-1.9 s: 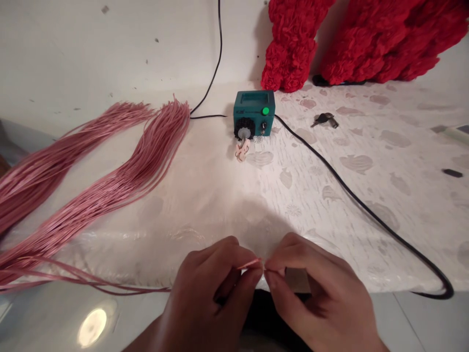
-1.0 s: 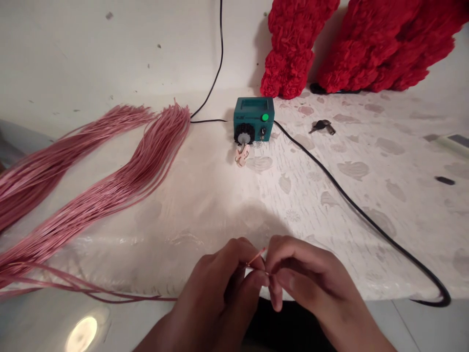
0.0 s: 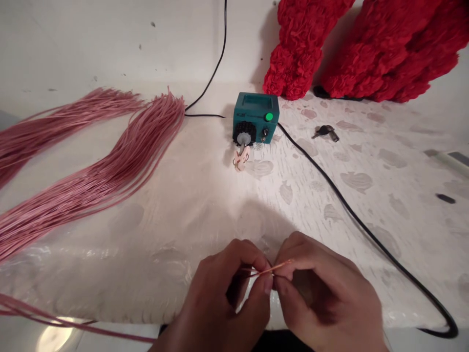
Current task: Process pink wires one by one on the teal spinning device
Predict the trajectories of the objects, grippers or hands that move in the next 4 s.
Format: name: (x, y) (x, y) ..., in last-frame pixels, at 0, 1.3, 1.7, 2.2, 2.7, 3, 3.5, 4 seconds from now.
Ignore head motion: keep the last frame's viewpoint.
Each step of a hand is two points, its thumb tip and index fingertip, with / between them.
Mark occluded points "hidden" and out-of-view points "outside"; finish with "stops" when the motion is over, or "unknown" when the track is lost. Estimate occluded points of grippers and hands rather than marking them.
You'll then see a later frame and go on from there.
right hand: (278, 276)/(279, 286) (283, 280)/(290, 291) (278, 277)/(273, 281) (284, 280)/(289, 290) (287, 276)/(297, 287) (278, 271)/(274, 271) (276, 271)/(276, 280) (281, 270)/(285, 281)

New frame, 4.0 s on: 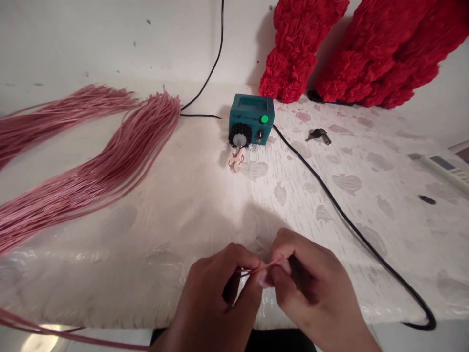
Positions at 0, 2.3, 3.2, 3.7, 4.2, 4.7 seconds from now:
thin pink wire: (262, 268) (282, 283) (262, 295) (275, 278) (253, 197) (243, 184)
right hand: (274, 270)/(279, 281) (319, 310)/(344, 340) (303, 306)/(325, 339) (311, 298)/(333, 315) (277, 212)/(278, 216) (265, 199)/(271, 200)

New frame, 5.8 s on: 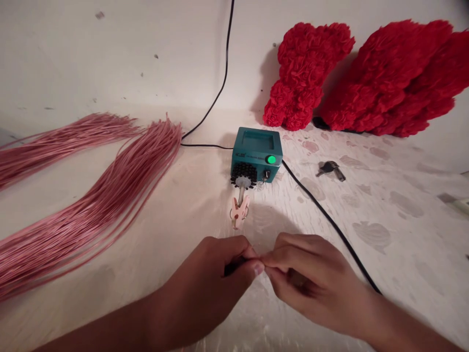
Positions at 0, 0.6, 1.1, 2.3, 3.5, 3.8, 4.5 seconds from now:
thin pink wire: (256, 259) (257, 260) (255, 262) (253, 262) (263, 267) (265, 257) (266, 273)
left hand: (252, 263)/(242, 284) (253, 265)/(246, 286) (255, 263)/(243, 287) (256, 264)/(250, 289) (258, 265)/(256, 294) (253, 254)/(252, 279) (252, 268)/(240, 296)
right hand: (271, 264)/(266, 275) (273, 269)/(279, 283) (279, 269)/(286, 281) (279, 278)/(284, 283) (276, 273)/(281, 286) (276, 263)/(274, 272) (273, 267)/(285, 281)

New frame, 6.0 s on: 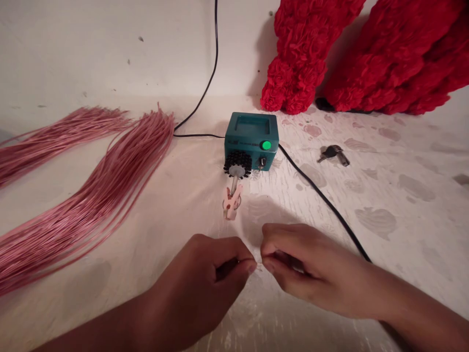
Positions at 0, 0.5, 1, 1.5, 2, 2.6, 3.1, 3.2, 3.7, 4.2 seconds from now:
thin pink wire: (257, 263) (253, 257) (254, 251) (250, 239) (249, 241) (249, 238) (250, 241) (249, 240) (245, 235) (251, 239)
left hand: (245, 258)/(244, 285) (243, 255)/(241, 280) (244, 248)/(243, 272) (239, 237)/(240, 259) (240, 238)/(245, 258) (238, 235)/(241, 259) (237, 240)/(242, 259) (238, 241)/(243, 260) (234, 233)/(238, 252) (240, 238)/(245, 258)
right hand: (270, 265)/(280, 277) (262, 264)/(266, 272) (260, 259)/(259, 260) (254, 246)/(265, 264) (250, 242)/(256, 260) (252, 246)/(259, 262) (249, 247)/(252, 254) (248, 244)/(254, 261) (255, 241)/(255, 246) (252, 241)/(257, 262)

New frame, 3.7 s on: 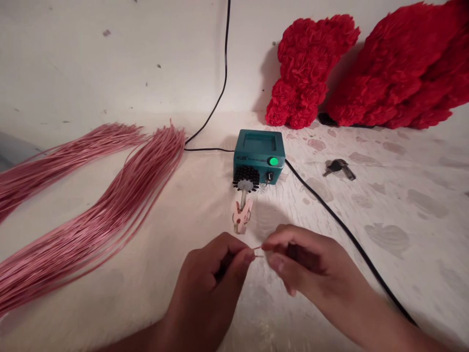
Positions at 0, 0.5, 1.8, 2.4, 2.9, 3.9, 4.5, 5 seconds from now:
thin pink wire: (256, 249) (263, 254) (268, 266) (267, 278) (259, 270) (260, 272) (261, 268) (223, 221)
left hand: (246, 248)/(249, 267) (252, 253)/(256, 274) (260, 267)/(263, 285) (253, 270)/(257, 295) (250, 267)/(250, 290) (251, 273)/(255, 293) (251, 269)/(260, 287) (221, 240)/(216, 269)
right hand: (267, 256)/(267, 262) (264, 256)/(270, 278) (272, 275)/(283, 293) (273, 275)/(287, 295) (274, 276)/(267, 288) (278, 280)/(279, 291) (279, 278)/(283, 289) (321, 262)/(313, 269)

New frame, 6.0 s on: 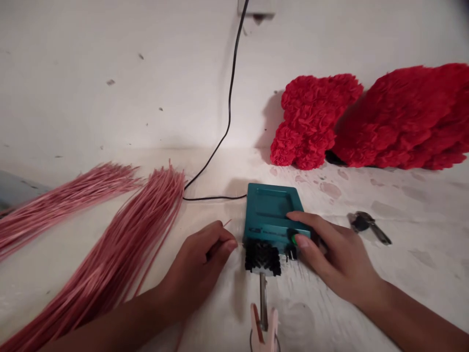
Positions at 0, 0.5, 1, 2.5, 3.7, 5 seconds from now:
thin pink wire: (230, 231) (226, 226) (267, 270) (271, 300) (234, 235) (247, 251)
left hand: (231, 240)/(230, 255) (226, 238)/(225, 254) (266, 277)/(268, 305) (271, 311)/outside (232, 243)/(231, 258) (248, 246)/(243, 262)
right hand: (301, 234)/(292, 220) (306, 234)/(298, 218) (294, 295)/(280, 299) (298, 309)/(315, 343) (297, 234)/(290, 220) (295, 233)/(290, 219)

